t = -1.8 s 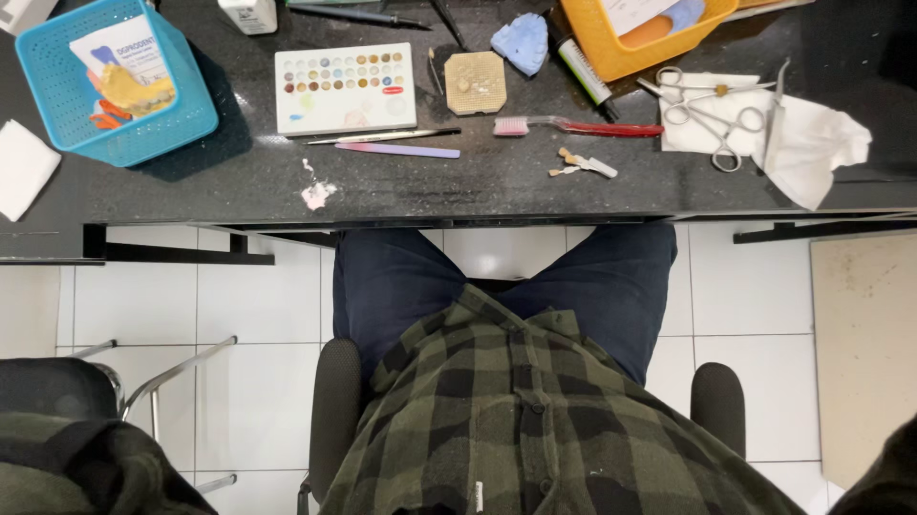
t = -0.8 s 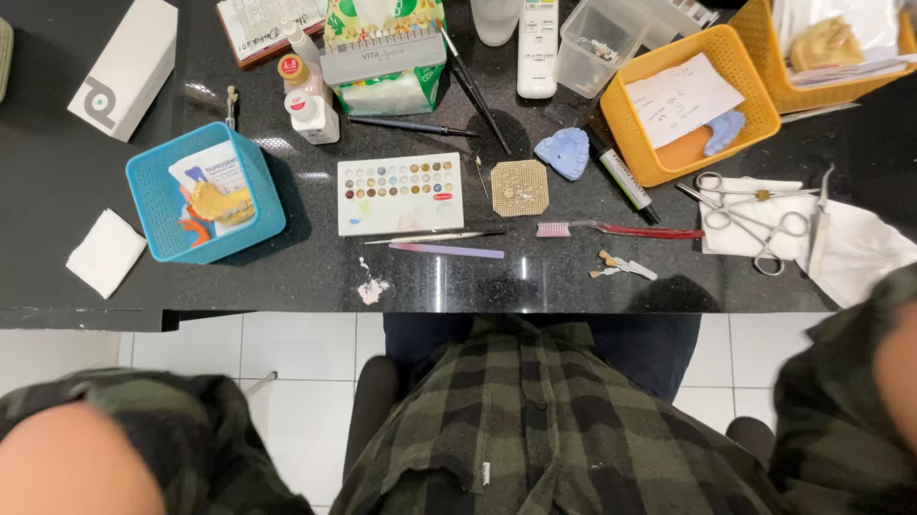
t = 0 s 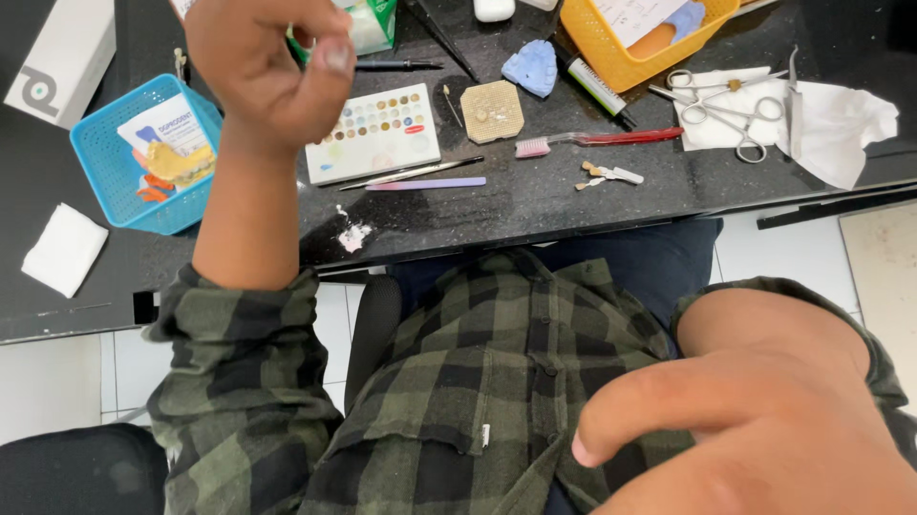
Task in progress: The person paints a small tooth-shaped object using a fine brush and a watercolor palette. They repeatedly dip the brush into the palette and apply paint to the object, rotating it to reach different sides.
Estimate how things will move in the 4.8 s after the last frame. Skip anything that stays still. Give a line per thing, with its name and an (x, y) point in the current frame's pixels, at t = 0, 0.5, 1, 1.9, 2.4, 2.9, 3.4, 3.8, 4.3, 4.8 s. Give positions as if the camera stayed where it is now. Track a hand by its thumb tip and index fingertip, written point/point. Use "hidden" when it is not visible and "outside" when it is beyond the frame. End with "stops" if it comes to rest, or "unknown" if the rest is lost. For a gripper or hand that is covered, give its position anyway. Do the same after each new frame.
fine white-handled paintbrush: (413, 173) (413, 173) (402, 166) (793, 79) (860, 98) (831, 85) (606, 194) (592, 234) (576, 85) (483, 125)
small ivory tooth-shaped crown: (481, 114) (481, 114) (478, 112) (473, 109) (477, 106) (481, 104) (540, 270) (539, 302) (246, 318) (205, 393)
left hand: (339, 32)/(329, 35) (102, 273)/(111, 202) outside/(101, 497) (484, 129)/(469, 101) (468, 122)/(456, 120) (480, 103)/(478, 111) (546, 270)/(536, 252) (542, 312)/(529, 295) (248, 341)/(241, 310) (223, 396)/(202, 365)
right hand: outside (521, 348)/(523, 333) (456, 146)/(461, 144) (743, 157)/(718, 134) (762, 145)/(760, 136) (715, 150)/(731, 141) (566, 264)/(615, 240) (570, 302)/(599, 273) (552, 38)/(540, 40) (445, 128)/(449, 118)

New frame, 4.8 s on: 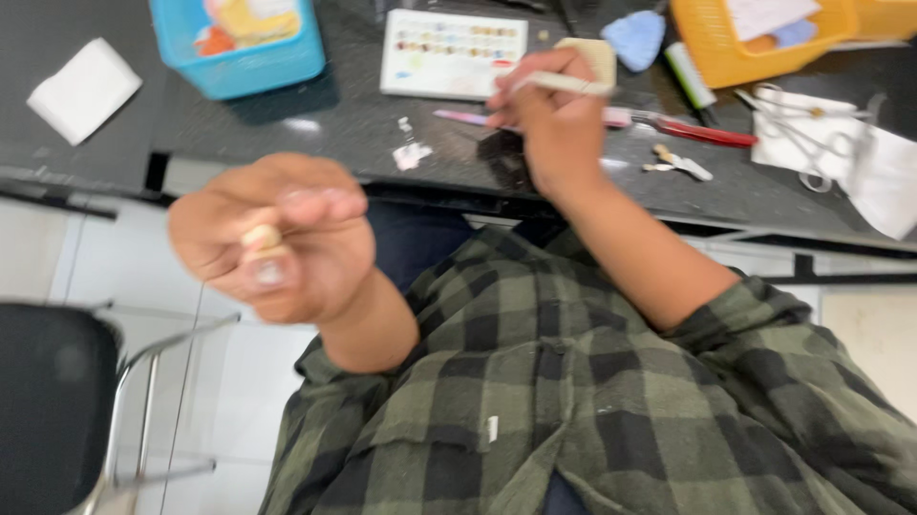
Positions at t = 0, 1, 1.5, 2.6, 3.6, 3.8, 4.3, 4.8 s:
fine white-handled paintbrush: (566, 84) (568, 94) (553, 106) (548, 109) (539, 105) stops
small ivory tooth-shaped crown: (261, 237) (370, 246) (387, 240) (402, 236) (401, 229) (408, 229) stops
left hand: (277, 247)/(268, 203) (363, 267)/(363, 226) (384, 261)/(383, 221) (398, 254)/(396, 219) (398, 243)/(391, 209) (406, 243)/(400, 214) stops
right hand: (524, 79)/(531, 70) (525, 80)/(534, 78) (509, 93)/(521, 97) (503, 97)/(515, 102) (497, 93)/(507, 94) (492, 92)/(501, 94) stops

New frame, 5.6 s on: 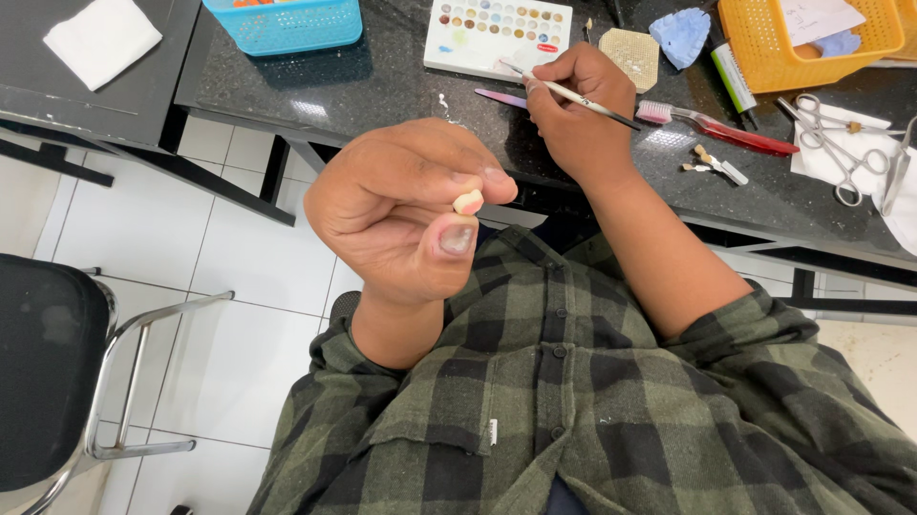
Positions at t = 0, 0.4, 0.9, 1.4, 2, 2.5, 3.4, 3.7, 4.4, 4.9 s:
fine white-handled paintbrush: (569, 94) (569, 99) (571, 94) (574, 95) (570, 98) (666, 128) (837, 301) (785, 306) (763, 316) (753, 318)
small ivory tooth-shaped crown: (467, 202) (470, 204) (466, 200) (462, 201) (465, 201) (507, 205) (642, 244) (614, 237) (642, 243) (640, 245)
left hand: (466, 222)/(461, 187) (469, 223)/(463, 190) (463, 218)/(458, 183) (463, 222)/(457, 183) (465, 223)/(459, 184) (506, 215)/(497, 186) (643, 251)/(628, 239) (617, 249)/(599, 237) (644, 259)/(627, 237) (641, 259)/(625, 237)
right hand: (530, 79)/(540, 83) (527, 84)/(538, 85) (537, 77)/(544, 81) (538, 80)/(546, 81) (533, 89)/(540, 85) (621, 118)/(644, 102) (772, 280)/(807, 269) (705, 292)/(742, 272) (674, 284)/(742, 269) (661, 293)/(735, 275)

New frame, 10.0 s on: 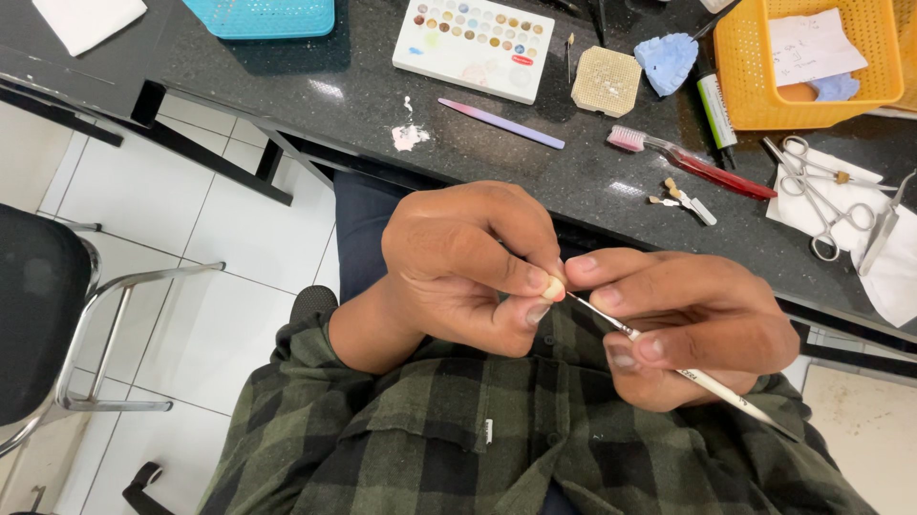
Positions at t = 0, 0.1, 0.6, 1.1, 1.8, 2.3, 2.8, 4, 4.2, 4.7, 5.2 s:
fine white-handled paintbrush: (681, 368) (680, 368) (679, 366) (683, 355) (554, 158) (545, 144) (544, 141) (546, 123) stops
small ivory tooth-shaped crown: (553, 289) (553, 289) (553, 290) (552, 280) (411, 168) (392, 177) (378, 189) (389, 189) (392, 189) stops
left hand: (556, 306)/(536, 283) (554, 306)/(534, 283) (556, 304)/(535, 281) (552, 290)/(534, 270) (422, 177)/(386, 173) (404, 185)/(364, 183) (390, 201)/(348, 195) (399, 203)/(354, 202) (401, 201)/(356, 200) (403, 202)/(358, 201) (405, 203)/(364, 203)
right hand: (601, 325)/(659, 324) (599, 325)/(651, 324) (604, 324)/(662, 323) (616, 318)/(655, 307) (509, 117)/(519, 111) (514, 105)/(526, 105) (511, 107)/(523, 107) (506, 90)/(518, 91) (503, 94)/(514, 92) (510, 85)/(521, 85) (500, 90)/(512, 87)

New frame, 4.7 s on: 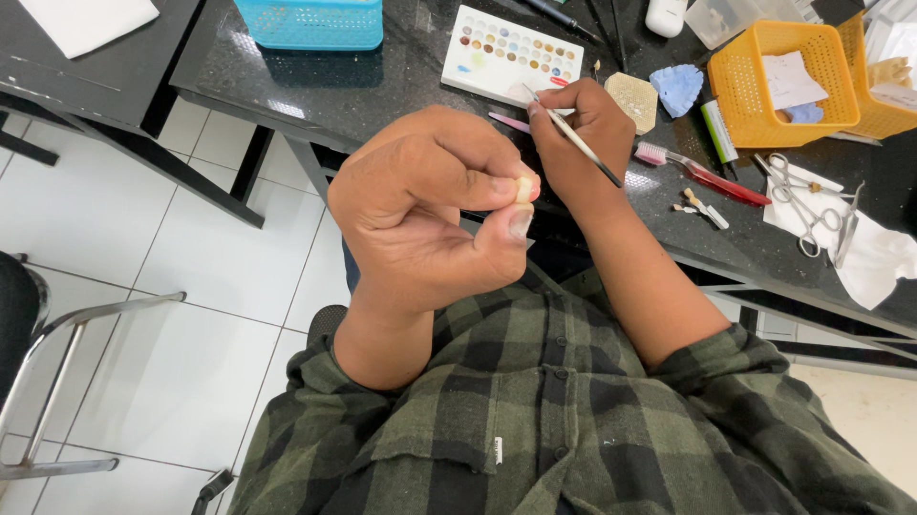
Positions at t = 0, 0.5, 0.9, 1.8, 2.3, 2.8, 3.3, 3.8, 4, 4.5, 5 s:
fine white-handled paintbrush: (573, 137) (568, 138) (574, 136) (644, 203) (714, 286) (709, 338) (703, 348) stops
small ivory tooth-shaped crown: (524, 189) (530, 191) (529, 194) (528, 183) (585, 202) (603, 249) (609, 258) stops
left hand: (528, 201)/(491, 200) (532, 202)/(497, 202) (533, 205)/(498, 206) (533, 197)/(499, 192) (586, 215)/(555, 206) (604, 258)/(570, 249) (612, 272)/(573, 259) stops
right hand: (536, 105)/(546, 105) (527, 109)/(537, 107) (535, 105)/(546, 105) (593, 164)/(615, 155) (636, 250)/(672, 250) (640, 308)/(688, 299) (628, 311)/(679, 312) (623, 307)/(678, 307) (627, 305)/(681, 305) (626, 312)/(680, 309) (626, 320)/(682, 315)

